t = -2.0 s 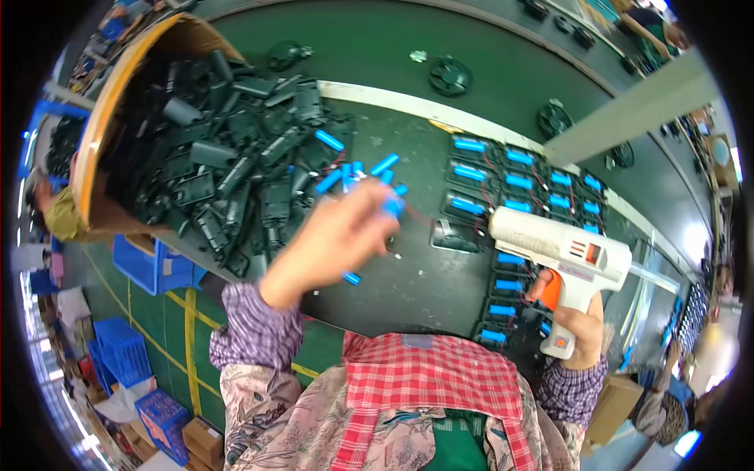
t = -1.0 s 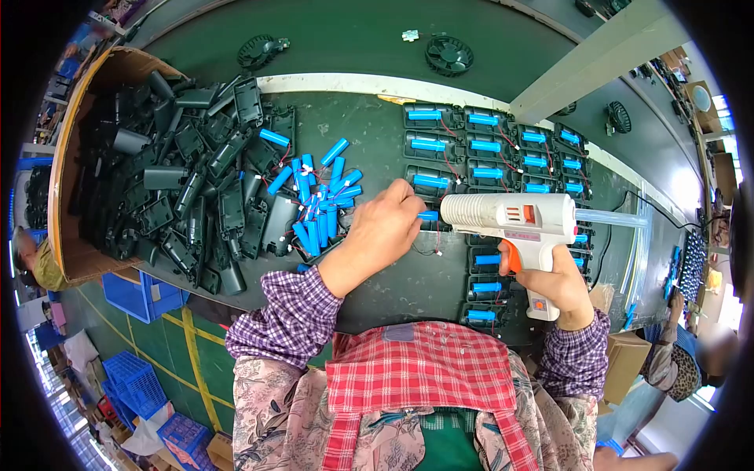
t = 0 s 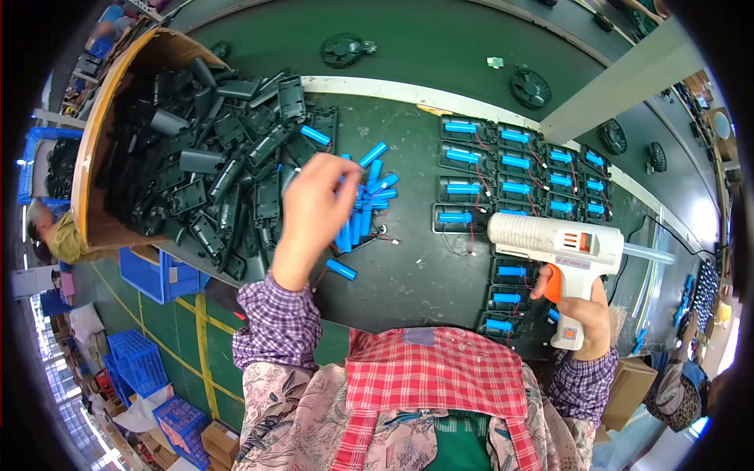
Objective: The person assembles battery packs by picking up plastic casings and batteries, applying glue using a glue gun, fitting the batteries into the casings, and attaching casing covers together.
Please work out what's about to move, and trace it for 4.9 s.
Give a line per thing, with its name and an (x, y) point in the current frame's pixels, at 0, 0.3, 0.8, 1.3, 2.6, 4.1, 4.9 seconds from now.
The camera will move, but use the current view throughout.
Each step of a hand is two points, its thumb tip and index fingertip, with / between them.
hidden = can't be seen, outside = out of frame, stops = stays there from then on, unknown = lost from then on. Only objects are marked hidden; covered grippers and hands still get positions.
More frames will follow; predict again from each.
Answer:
white hot glue gun: (563, 246) (566, 249) (560, 252) (565, 266) (578, 269) (545, 291) (526, 280)
black plastic casing: (314, 216) (314, 216) hidden hidden (429, 283) (454, 257) (452, 250)
left hand: (353, 175)/(352, 170) (299, 191)/(298, 187) (327, 211)/(307, 183) (326, 207)/(306, 184) (402, 295)/(414, 257) (441, 277)/(446, 245) (444, 267)/(449, 235)
right hand: (567, 310)/(548, 262) (567, 317)/(547, 269) (552, 322)/(542, 271) (560, 323)/(554, 286) (559, 330)/(549, 287) (532, 347)/(529, 307) (519, 335)/(512, 296)

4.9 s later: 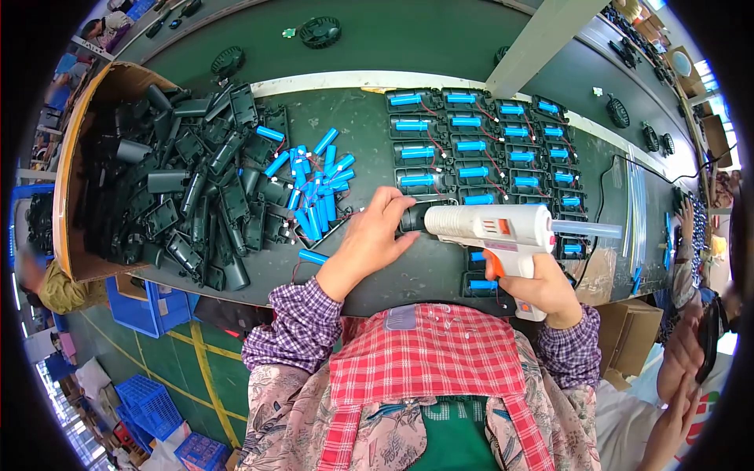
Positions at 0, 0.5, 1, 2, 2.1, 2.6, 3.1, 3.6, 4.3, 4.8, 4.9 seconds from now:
white hot glue gun: (497, 228) (507, 224) (510, 219) (533, 218) (531, 217) (534, 214) (531, 216) (528, 217) (534, 216) (540, 225) (536, 224)
blue battery with wire: (325, 141) (325, 141) (351, 179) (407, 262) (403, 260) (406, 258) (408, 259) (410, 260) (410, 259) (425, 223) (426, 219)
left hand: (414, 235)/(412, 203) (413, 234)/(410, 201) (331, 141)/(316, 124) (405, 262)/(402, 248) (400, 261)/(398, 249) (404, 263)/(403, 251) (412, 261)/(410, 250) (410, 266)/(407, 254) (410, 261)/(408, 252) (421, 229)/(420, 218) (421, 226)/(422, 215)
right hand: (504, 286)/(487, 248) (515, 284)/(498, 233) (518, 280)/(501, 235) (530, 291)/(510, 241) (529, 288)/(508, 240) (530, 280)/(512, 239) (532, 282)/(513, 243) (530, 286)/(507, 242) (535, 283)/(516, 237) stops

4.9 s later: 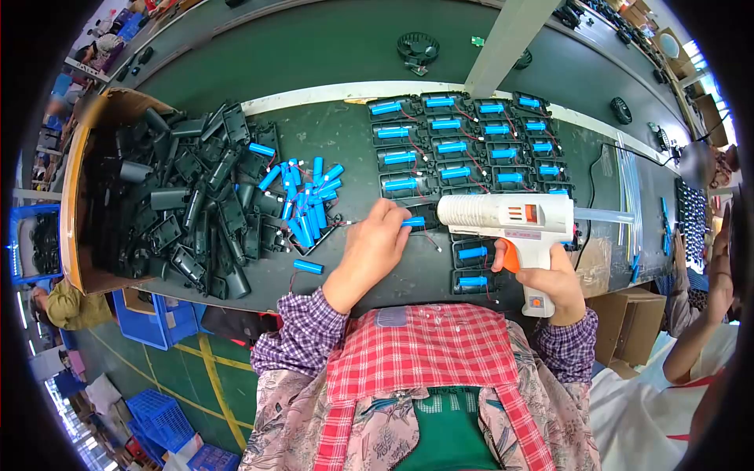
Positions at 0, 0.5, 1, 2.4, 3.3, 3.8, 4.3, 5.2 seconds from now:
white hot glue gun: (515, 218) (492, 214) (497, 224) (511, 211) (515, 211) (518, 206) (526, 205) (532, 216)
right hand: (521, 277)/(502, 233) (502, 269)/(483, 234) (507, 280)/(489, 245) (522, 272)/(495, 234) (518, 272)/(495, 245) (522, 276)/(503, 230) (539, 266)/(515, 215) (538, 285)/(514, 228)

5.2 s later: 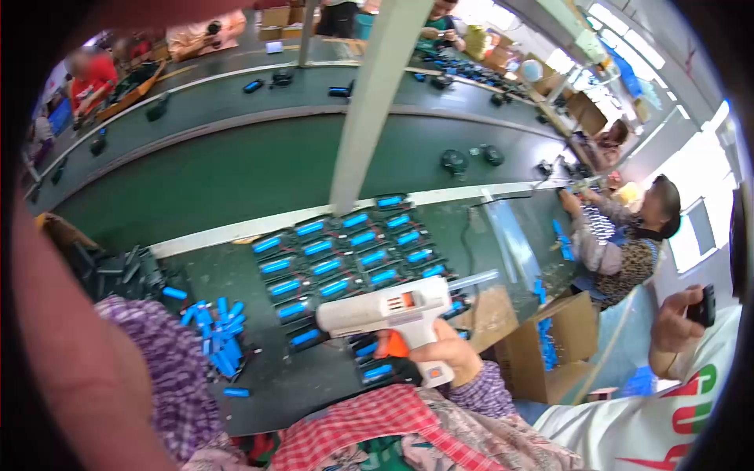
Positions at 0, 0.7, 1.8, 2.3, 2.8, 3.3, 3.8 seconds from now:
white hot glue gun: (392, 310) (396, 311) (441, 302) (501, 301) (544, 299) (574, 296) (624, 335)
right hand: (414, 359)/(382, 322) (419, 361)/(385, 323) (613, 206)/(571, 157) (661, 217)/(640, 180) (634, 32)/(630, 3) outside unknown

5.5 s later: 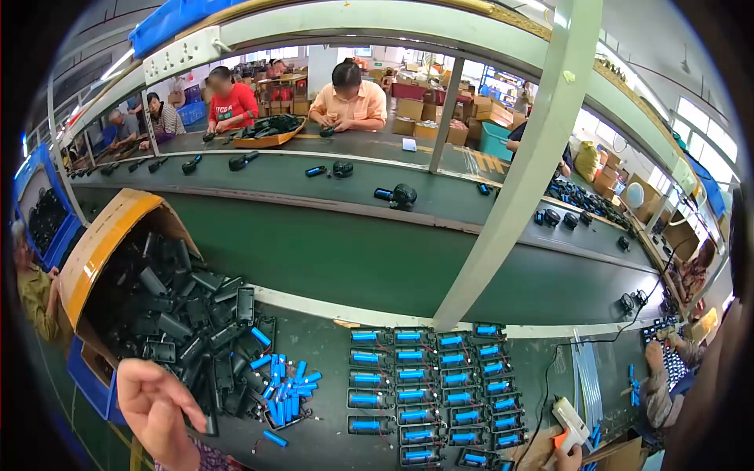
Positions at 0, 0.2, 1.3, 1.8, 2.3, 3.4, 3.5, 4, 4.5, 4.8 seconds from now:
white hot glue gun: (571, 424) (571, 422) (570, 423) (574, 423) (594, 431) (656, 417) (654, 423) (616, 436) (603, 413) (619, 414)
left hand: (156, 391)/(147, 362) (214, 403)/(210, 397) (353, 456)/(346, 468) (358, 465)/(347, 470) (348, 454)/(338, 459) outside/(523, 462) (526, 468)/(531, 454) (484, 465)/(494, 455) (419, 417)/(420, 400) (505, 340)/(494, 317)
right hand: (557, 446)/(566, 441) (561, 444)/(566, 442) (565, 441)/(574, 440) (562, 448)/(565, 447) (569, 470)/(583, 446) (630, 451)/(646, 419) (624, 458)/(643, 425) outside/(599, 446) (577, 469)/(593, 419) (591, 463)/(605, 420)

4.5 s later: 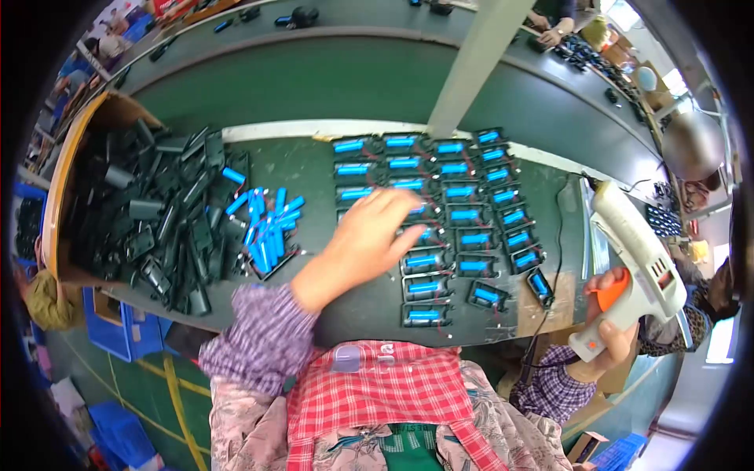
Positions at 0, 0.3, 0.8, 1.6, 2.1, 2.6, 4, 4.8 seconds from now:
white hot glue gun: (636, 259) (649, 270) (639, 243) (540, 191) (499, 241) (431, 289) (439, 284) (442, 277)
black plastic casing: hidden hidden hidden (203, 263) (334, 294) (359, 284) (370, 281) (370, 281)
blue battery with wire: (264, 291) (264, 291) (264, 291) (264, 291) (264, 291) (264, 291) (314, 300) (360, 283)
left hand: (421, 232)/(420, 208) (512, 154)/(498, 128) (524, 162)/(513, 149) (222, 266)/(212, 258) (318, 311)/(316, 301) (350, 301)/(340, 271) (313, 313)/(307, 310) (356, 290)/(353, 281)
right hand: (610, 327)/(623, 266) (622, 325)/(633, 273) (612, 307)/(617, 263) (535, 287)/(530, 211) (495, 319)/(490, 248) (443, 342)/(424, 298) (451, 344)/(434, 296) (455, 330)/(434, 293)

